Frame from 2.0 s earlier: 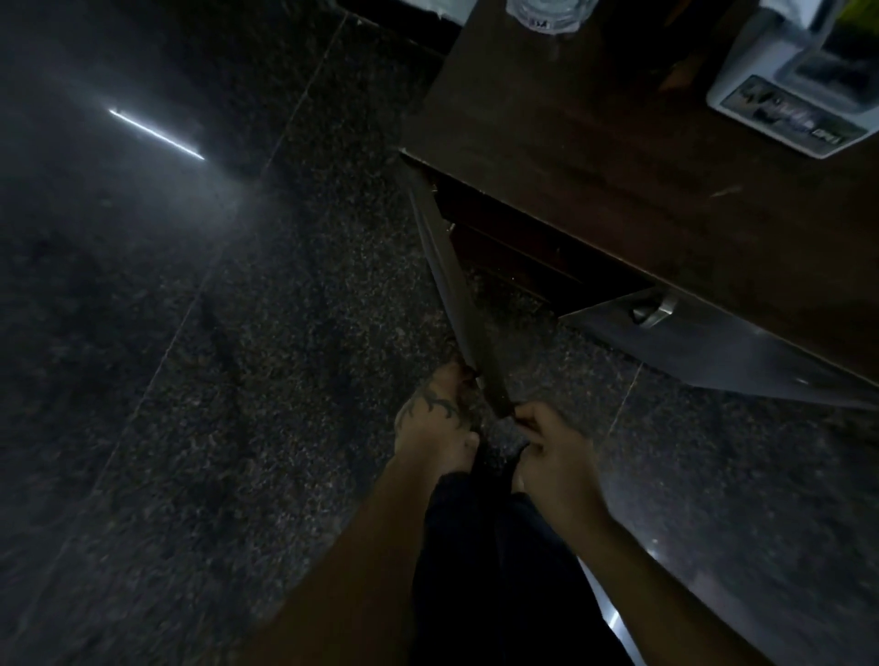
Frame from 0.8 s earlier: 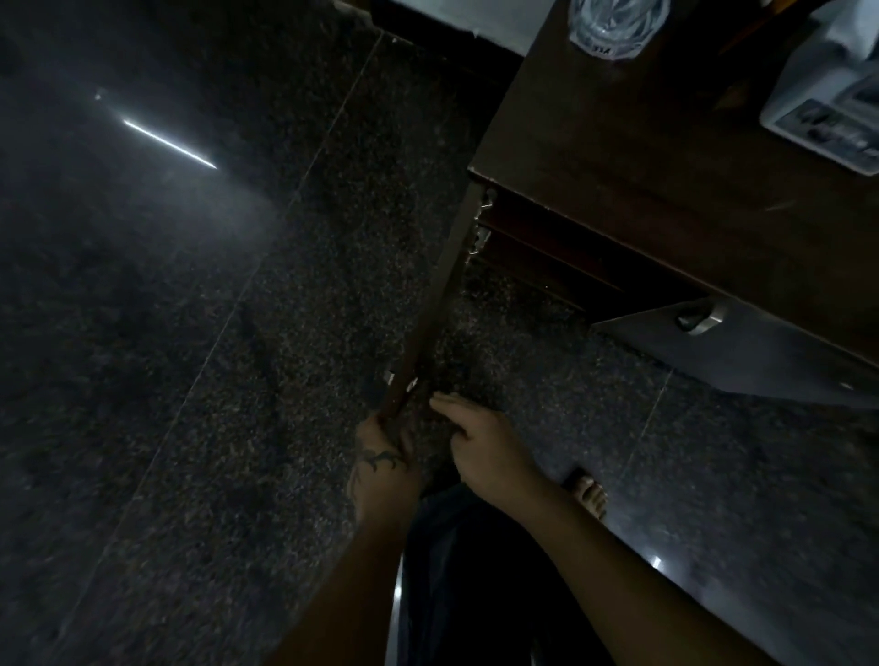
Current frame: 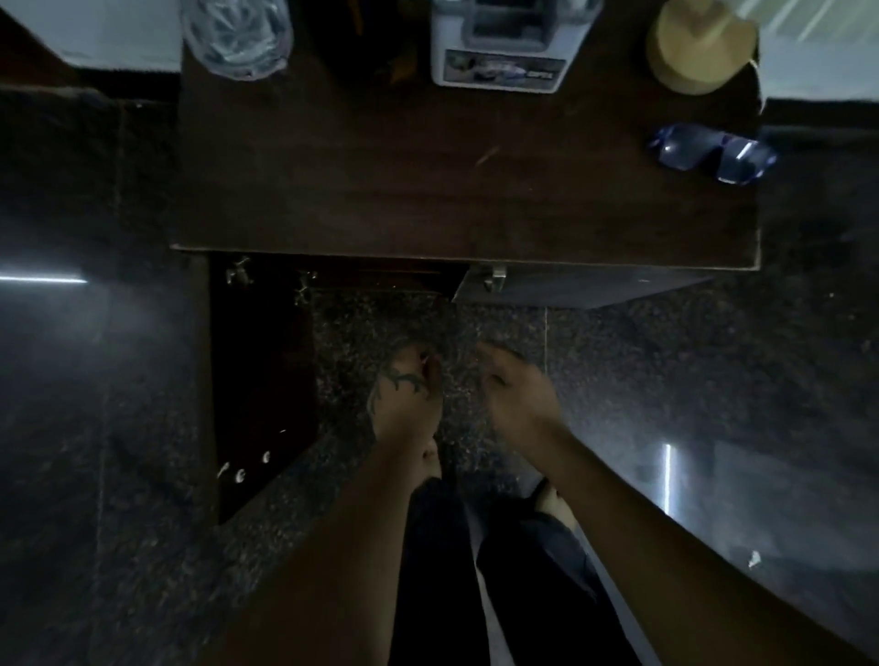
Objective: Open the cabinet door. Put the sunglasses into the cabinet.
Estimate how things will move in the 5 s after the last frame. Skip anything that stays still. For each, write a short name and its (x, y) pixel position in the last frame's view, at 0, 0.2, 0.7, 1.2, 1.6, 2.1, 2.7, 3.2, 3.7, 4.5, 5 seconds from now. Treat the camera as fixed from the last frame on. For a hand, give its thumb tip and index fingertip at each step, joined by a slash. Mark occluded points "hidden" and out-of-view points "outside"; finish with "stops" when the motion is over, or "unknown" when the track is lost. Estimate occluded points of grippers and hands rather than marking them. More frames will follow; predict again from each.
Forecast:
dark wooden cabinet door: (577, 284) (577, 284) (574, 285) (591, 312) (615, 350) (649, 375) (668, 379) (672, 379) (681, 398) stops
blue-framed sunglasses: (713, 151) (713, 151) (713, 151) (713, 151) (713, 151) (713, 151) (713, 151) (713, 151) (713, 151) (717, 153) (695, 198)
left hand: (429, 352)/(422, 365) (468, 303)/(455, 285) (457, 297)/(448, 278) (475, 388)/(463, 364) (536, 469)/(507, 437) (646, 524)/(640, 493) (691, 522)/(697, 486) (675, 507)/(679, 468) (688, 279)/(674, 258) (677, 165)/(651, 112) (650, 215)/(620, 163)
right hand: (495, 368)/(481, 332) (521, 339)/(512, 300) (503, 320)/(506, 280) (512, 385)/(520, 343) (580, 448)/(559, 430) (686, 494)/(671, 487) (734, 503)/(718, 496) (737, 489)/(734, 470) (749, 298)/(757, 267) (755, 174)/(763, 150) (743, 235)/(760, 187)

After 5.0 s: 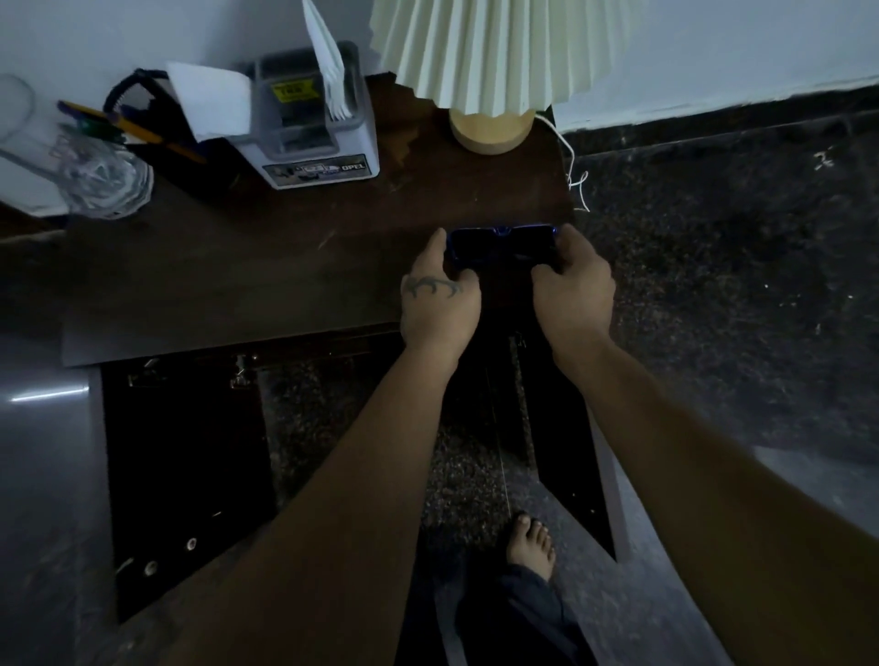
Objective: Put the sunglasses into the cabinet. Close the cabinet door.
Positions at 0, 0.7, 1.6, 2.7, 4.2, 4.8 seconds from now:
dark wooden cabinet door: (185, 474) (185, 474) (185, 474) (185, 474) (184, 440) (229, 391)
blue-framed sunglasses: (503, 244) (410, 408) (372, 310) stops
left hand: (466, 265)/(441, 224) (376, 444)/(351, 403) (344, 340)/(326, 305) (330, 421)/(306, 387) (200, 606)/(190, 564) (306, 464)/(303, 427)
right hand: (543, 270)/(559, 225) (455, 437)/(478, 389) (388, 332)/(388, 305) (368, 415)/(386, 376) (201, 555)/(216, 523) (307, 418)/(318, 409)

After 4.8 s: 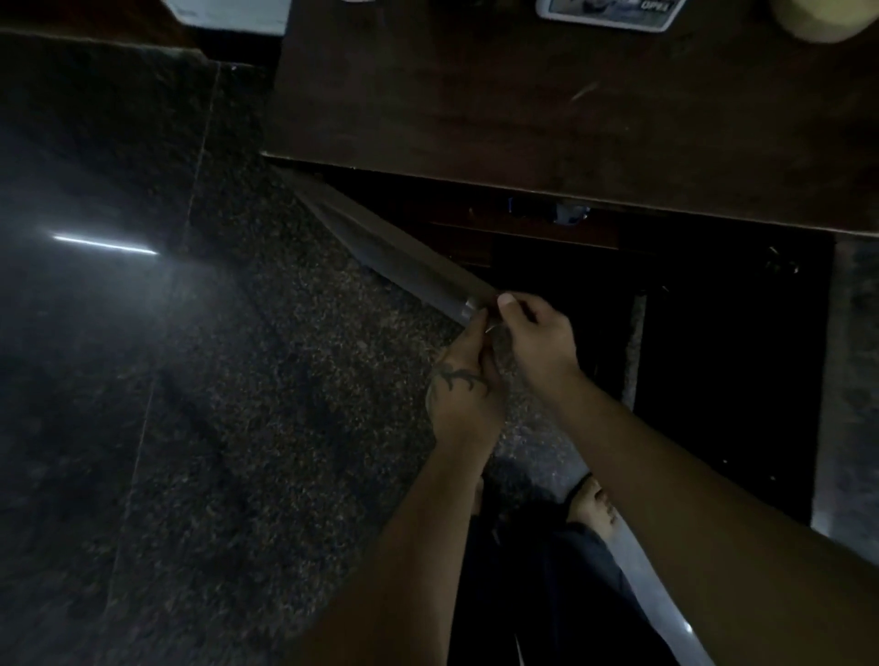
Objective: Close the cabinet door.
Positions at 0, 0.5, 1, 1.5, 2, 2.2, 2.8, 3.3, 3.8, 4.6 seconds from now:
dark wooden cabinet door: (391, 251) (416, 237) (417, 220) stops
dark wooden cabinet door: (735, 378) (735, 378) (735, 378) (735, 378) (722, 378) (730, 376) (698, 355) (677, 314) (677, 269) (663, 256)
left hand: (489, 341)/(485, 304) (516, 349)/(515, 331) (556, 368)/(551, 352) (696, 399)/(686, 378) (804, 447)/(771, 423) (802, 451)/(766, 427) (723, 440)/(697, 416) (608, 371)/(588, 378) (571, 274)/(543, 251) (536, 277)/(543, 264)
right hand: (503, 292)/(499, 291) (528, 250)/(522, 239) (569, 316)/(568, 288) (663, 442)/(649, 423) (755, 528)/(741, 525) (818, 529)/(794, 508) (719, 471)/(710, 441) (621, 389)/(609, 375) (564, 291)/(549, 303) (546, 266)/(570, 238)

